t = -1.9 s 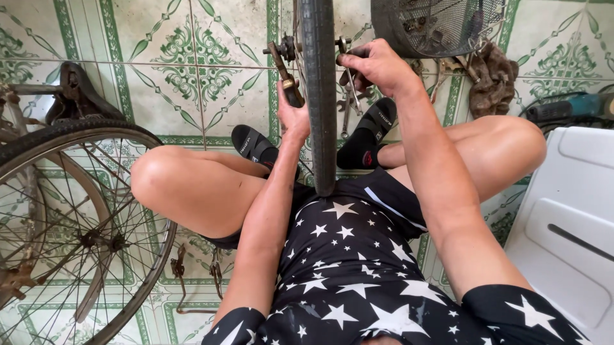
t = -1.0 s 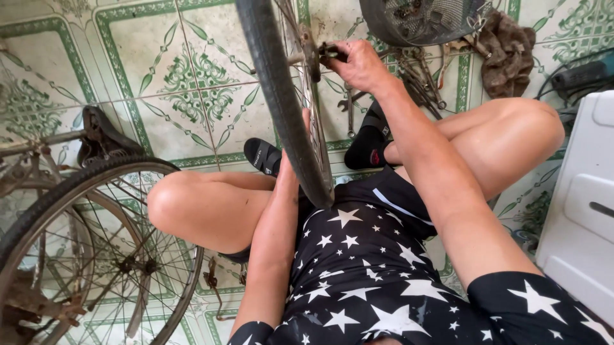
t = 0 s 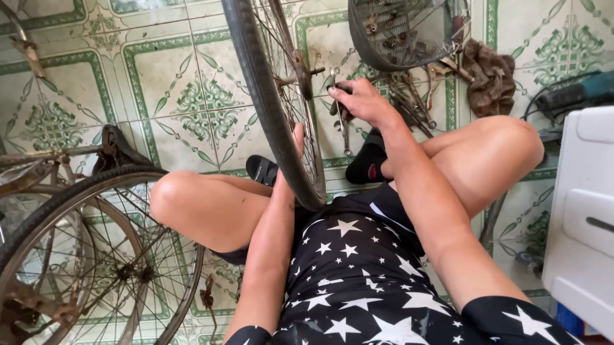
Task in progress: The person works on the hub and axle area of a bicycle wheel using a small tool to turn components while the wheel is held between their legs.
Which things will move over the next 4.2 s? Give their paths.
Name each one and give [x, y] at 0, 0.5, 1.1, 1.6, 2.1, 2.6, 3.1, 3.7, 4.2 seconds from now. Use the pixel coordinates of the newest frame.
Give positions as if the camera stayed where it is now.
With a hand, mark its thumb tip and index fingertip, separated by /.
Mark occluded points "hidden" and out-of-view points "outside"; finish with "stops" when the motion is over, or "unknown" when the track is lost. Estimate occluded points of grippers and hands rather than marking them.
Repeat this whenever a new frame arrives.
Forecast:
bicycle wheel with grey tire: [280, 88] [292, 94] [295, 96] [297, 97] [291, 96] [294, 95] [299, 96] [300, 95] [292, 96]
small silver wrench: [338, 101] [339, 102] [334, 98] [328, 86] [336, 92] [338, 105] [333, 100] [332, 98] [326, 83]
rusty pliers-like tool with brass fitting and dark handle: hidden [268, 100] [276, 107] [277, 108] [265, 95] [274, 105] [279, 107] [278, 106] [264, 93]
left hand: [300, 129]/[285, 118] [297, 121]/[276, 114] [304, 123]/[272, 113] [305, 123]/[273, 112] [298, 121]/[283, 109] [300, 122]/[272, 113] [311, 122]/[273, 111] [309, 121]/[273, 110] [303, 126]/[278, 114]
right hand: [332, 91]/[334, 98] [328, 92]/[328, 98] [324, 91]/[324, 92] [325, 86]/[321, 84] [334, 95]/[335, 88] [329, 92]/[331, 100] [323, 84]/[323, 91] [321, 82]/[323, 89] [322, 84]/[319, 79]

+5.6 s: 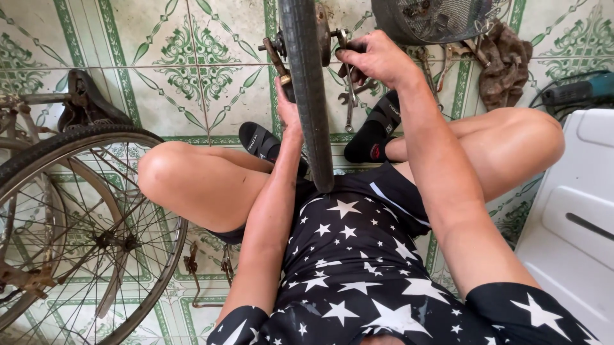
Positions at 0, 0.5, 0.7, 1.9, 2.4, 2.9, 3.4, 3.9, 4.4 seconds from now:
bicycle wheel with grey tire: [308, 62] [309, 60] [309, 60] [287, 57] [294, 59] [304, 60] [305, 58] [297, 58] [286, 56]
small silver wrench: [348, 71] [347, 67] [347, 68] [335, 41] [347, 75] [345, 67] [344, 65] [340, 38] [343, 54]
rusty pliers-like tool with brass fitting and dark handle: [282, 72] [281, 70] [282, 70] hidden [264, 49] [278, 69] [280, 69] hidden hidden
left hand: [314, 92]/[275, 76] [314, 89]/[276, 74] [313, 90]/[276, 74] [307, 104]/[281, 86] [306, 93]/[282, 79] [308, 88]/[272, 74] [310, 89]/[273, 73] [303, 94]/[295, 82] [302, 99]/[290, 85]
right hand: [339, 54]/[338, 60] [336, 51]/[337, 58] [336, 50]/[336, 57] [334, 49]/[333, 40] [340, 60]/[341, 68] [336, 52]/[336, 58] [335, 50]/[335, 53] [334, 45]/[333, 36] [340, 61]/[340, 54]

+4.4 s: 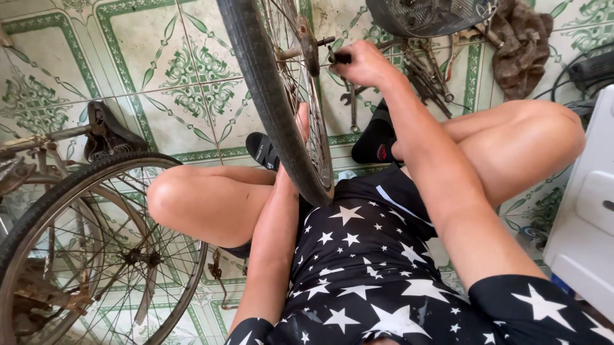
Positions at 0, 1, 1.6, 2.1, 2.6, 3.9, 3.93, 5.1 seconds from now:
bicycle wheel with grey tire: [280, 69] [296, 70] [297, 68] [286, 69] [286, 69] [303, 73] [303, 73] [284, 72]
small silver wrench: [335, 62] [337, 76] [336, 67] [323, 44] [327, 47] [347, 76] [346, 76] [325, 45]
left hand: [300, 109]/[288, 96] [304, 98]/[273, 87] [305, 97]/[276, 85] [304, 108]/[287, 94] [306, 108]/[285, 93] [316, 99]/[276, 87] [315, 99]/[276, 88] [297, 106]/[290, 96]
right hand: [332, 69]/[332, 62] [326, 60]/[328, 64] [326, 60]/[326, 60] [324, 53]/[322, 40] [327, 50]/[324, 38] [329, 61]/[339, 70] [329, 61]/[340, 70] [325, 52]/[318, 37]

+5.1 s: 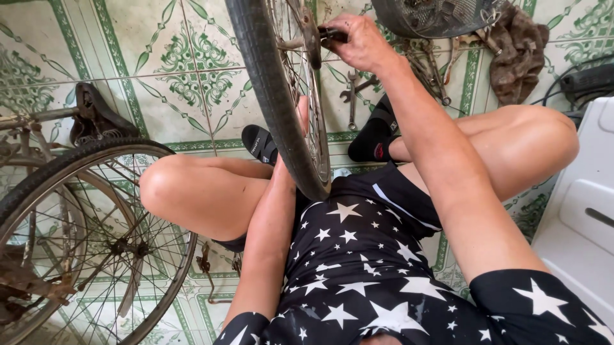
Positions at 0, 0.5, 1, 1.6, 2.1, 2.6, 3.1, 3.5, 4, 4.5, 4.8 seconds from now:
bicycle wheel with grey tire: [284, 62] [282, 62] [291, 63] [297, 63] [291, 70] [283, 61] [280, 59] [282, 62] stops
small silver wrench: [326, 36] [341, 65] [337, 65] [336, 61] [326, 36] [327, 26] [338, 54] [338, 63] [335, 56] [329, 41] [331, 29]
rusty pliers-like tool with brass fitting and dark handle: hidden hidden [262, 59] [274, 66] hidden hidden hidden hidden hidden hidden hidden
left hand: [295, 98]/[288, 88] [289, 98]/[291, 93] [282, 88]/[285, 80] [299, 92]/[277, 79] unknown
right hand: [326, 44]/[320, 28] [335, 59]/[341, 60] [330, 62]/[331, 57] [328, 57]/[327, 54] [333, 41]/[320, 24] [338, 33]/[322, 15] [333, 56]/[334, 51] [331, 62]/[331, 49] [330, 59]/[329, 47] [336, 49]/[332, 41] [338, 34]/[326, 13]

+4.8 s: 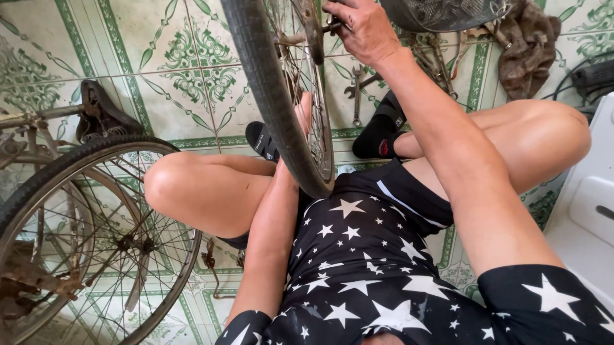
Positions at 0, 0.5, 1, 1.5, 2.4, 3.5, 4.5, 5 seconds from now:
bicycle wheel with grey tire: [284, 58] [280, 56] [285, 57] [287, 58] [284, 61] [289, 57] [302, 61] [290, 60]
small silver wrench: [332, 21] [340, 53] [336, 50] [335, 46] [329, 25] [340, 61] [340, 65] [330, 26]
right hand: [340, 26]/[326, 4] [336, 56]/[335, 43] [331, 51]/[329, 38] [331, 47]/[332, 38] [340, 27]/[321, 9] [332, 54]/[334, 58] [330, 52]/[330, 54] [336, 34]/[327, 21]

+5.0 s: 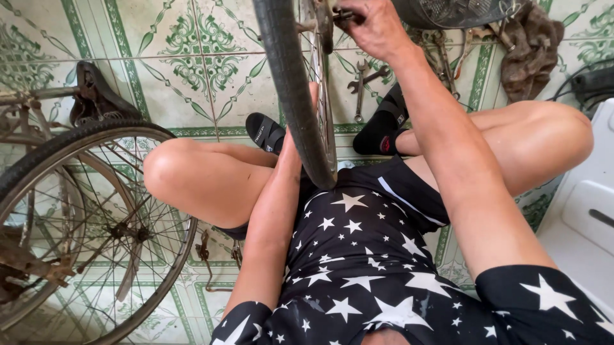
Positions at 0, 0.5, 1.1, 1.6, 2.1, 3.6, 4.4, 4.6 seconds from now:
bicycle wheel with grey tire: [297, 50] [283, 49] [294, 48] [299, 54] [302, 54] [297, 50] [320, 51] [318, 52]
small silver wrench: [341, 17] [337, 24] [350, 53] [347, 55] [346, 53] [349, 54] [351, 53] [344, 40]
rusty pliers-like tool with brass fitting and dark handle: [288, 64] [293, 70] [279, 55] [268, 43] [271, 44] [266, 42] [290, 65] [290, 65]
left hand: [309, 85]/[293, 66] [303, 86]/[284, 69] [307, 86]/[293, 72] [303, 75]/[289, 63] [299, 73]/[294, 62] [308, 83]/[283, 71] [322, 76]/[286, 63] [323, 80]/[289, 66]
right hand: [346, 25]/[338, 12] [339, 29]/[334, 18] [341, 45]/[342, 51] [338, 44]/[339, 50] [337, 42]/[338, 46] [344, 52]/[344, 52] [344, 45]/[342, 46] [343, 41]/[340, 34]

